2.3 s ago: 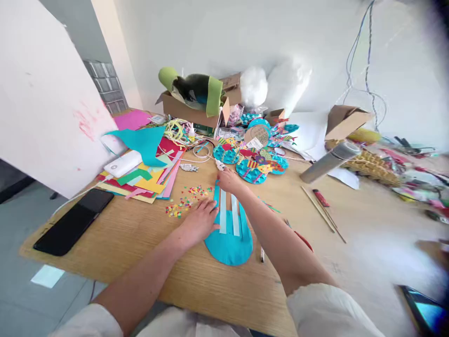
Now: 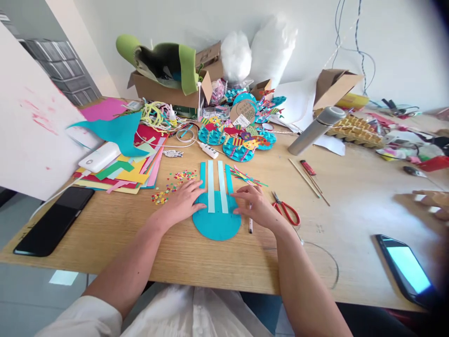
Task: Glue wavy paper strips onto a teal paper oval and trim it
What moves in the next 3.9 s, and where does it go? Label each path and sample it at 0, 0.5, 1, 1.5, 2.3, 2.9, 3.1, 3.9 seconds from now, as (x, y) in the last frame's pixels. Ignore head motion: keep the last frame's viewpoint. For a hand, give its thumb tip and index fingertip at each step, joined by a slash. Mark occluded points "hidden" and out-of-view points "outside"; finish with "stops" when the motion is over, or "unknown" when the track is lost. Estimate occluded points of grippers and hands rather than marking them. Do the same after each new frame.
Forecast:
left hand: (204, 206)/(206, 192) (204, 208)/(206, 194) (205, 204)/(210, 197) (208, 214)/(213, 211) (209, 215)/(215, 211) (202, 204)/(205, 198) (204, 206)/(206, 199) unknown

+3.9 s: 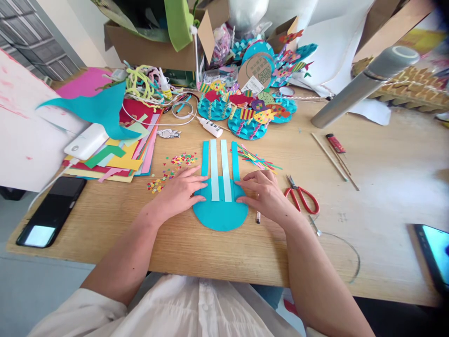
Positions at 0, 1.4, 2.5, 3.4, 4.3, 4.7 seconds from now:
pen: (258, 214) (258, 214) (258, 214) (258, 214) (262, 199) (278, 195)
right hand: (237, 198)/(234, 184) (238, 198)/(234, 184) (242, 192)/(237, 184) (240, 197)/(235, 187) (261, 184)/(267, 196) (277, 173)/(274, 177)

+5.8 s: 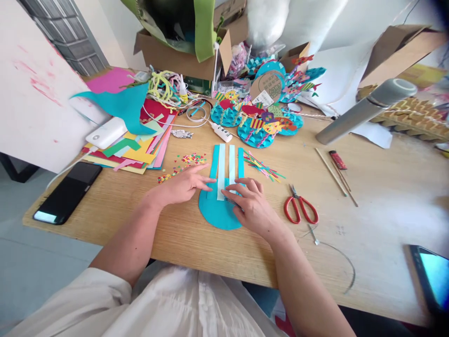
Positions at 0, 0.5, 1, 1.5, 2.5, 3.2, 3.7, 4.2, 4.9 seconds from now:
pen: hidden hidden hidden hidden hidden (255, 204) (254, 205) (254, 205) (297, 181)
right hand: (237, 203)/(219, 194) (236, 206)/(218, 198) (235, 207)/(218, 200) (235, 207)/(217, 200) (247, 204)/(230, 202) (258, 204)/(240, 202) (256, 204)/(239, 203) (256, 204)/(240, 202) (298, 176)/(292, 157)

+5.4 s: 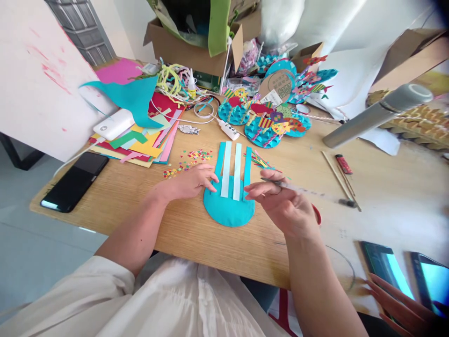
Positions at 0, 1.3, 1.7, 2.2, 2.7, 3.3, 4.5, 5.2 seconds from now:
pen: (309, 192) (237, 198) (237, 198) (257, 198) (253, 204) (249, 203) (264, 202) (264, 202)
left hand: (206, 184)/(216, 196) (203, 184)/(214, 196) (203, 184)/(214, 197) (206, 185)/(216, 197) (212, 189)/(224, 198) (212, 190)/(223, 198) (213, 189)/(225, 197) (227, 199)/(238, 201)
right hand: (290, 201)/(263, 176) (223, 196)/(223, 200) (222, 198)/(222, 201) (237, 195)/(240, 198) (237, 200)/(239, 204) (235, 200)/(236, 203) (250, 198)/(251, 204) (249, 199)/(251, 204)

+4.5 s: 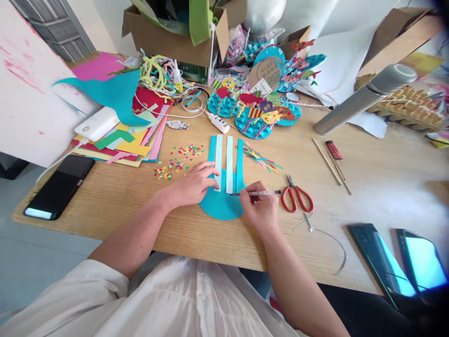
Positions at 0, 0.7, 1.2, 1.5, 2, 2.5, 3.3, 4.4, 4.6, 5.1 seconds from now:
bunch of teal and pale blue paper strips: (224, 164) (224, 164) (224, 164) (224, 164) (224, 164) (224, 164) (224, 164) (219, 160) (218, 159) (234, 147)
pen: (257, 193) (256, 193) (273, 189) (268, 190) (268, 190) (268, 189) (280, 187) (217, 169) (217, 166) (243, 148)
left hand: (206, 184)/(219, 191) (220, 194)/(232, 194) (221, 193)/(231, 194) (221, 193)/(231, 195) (221, 193)/(231, 194) (222, 194)/(231, 194) (218, 177)/(228, 159) (210, 162)/(212, 153) (209, 161)/(213, 153) (209, 162)/(215, 157)
right hand: (243, 191)/(244, 196) (242, 191)/(243, 197) (256, 190)/(258, 195) (255, 190)/(256, 196) (253, 190)/(255, 195) (253, 191)/(255, 195) (271, 178)/(262, 171) (219, 168)/(219, 162) (219, 164)/(220, 158) (237, 160)/(236, 145)

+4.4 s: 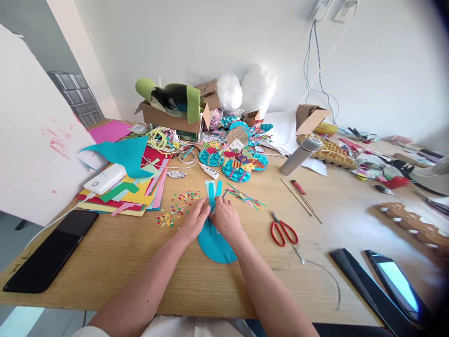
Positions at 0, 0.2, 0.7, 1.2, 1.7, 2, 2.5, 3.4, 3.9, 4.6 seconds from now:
teal paper oval: (219, 241) (219, 241) (219, 241) (225, 234) (227, 224) stops
bunch of teal and pale blue paper strips: (214, 203) (213, 202) (225, 191) (275, 232) (240, 263) (232, 268) (233, 268) (230, 263) stops
pen: (214, 212) (214, 209) (233, 192) (286, 230) (271, 271) (254, 270) (255, 270) (255, 265) (254, 267) (251, 267)
left hand: (209, 207)/(209, 198) (208, 206)/(210, 198) (208, 207)/(211, 201) (215, 257)/(226, 216) (207, 217)/(210, 201) (218, 237)/(222, 208) (220, 240)/(221, 207) (219, 244)/(219, 209) (218, 242)/(218, 209) (210, 220)/(214, 207)
right hand: (215, 210)/(215, 205) (215, 207)/(215, 201) (230, 203)/(228, 190) (273, 237)/(271, 223) (268, 281)/(253, 275) (261, 270)/(243, 270) (262, 270)/(247, 272) (265, 266)/(246, 266) (265, 267)/(247, 267) (259, 267)/(242, 265)

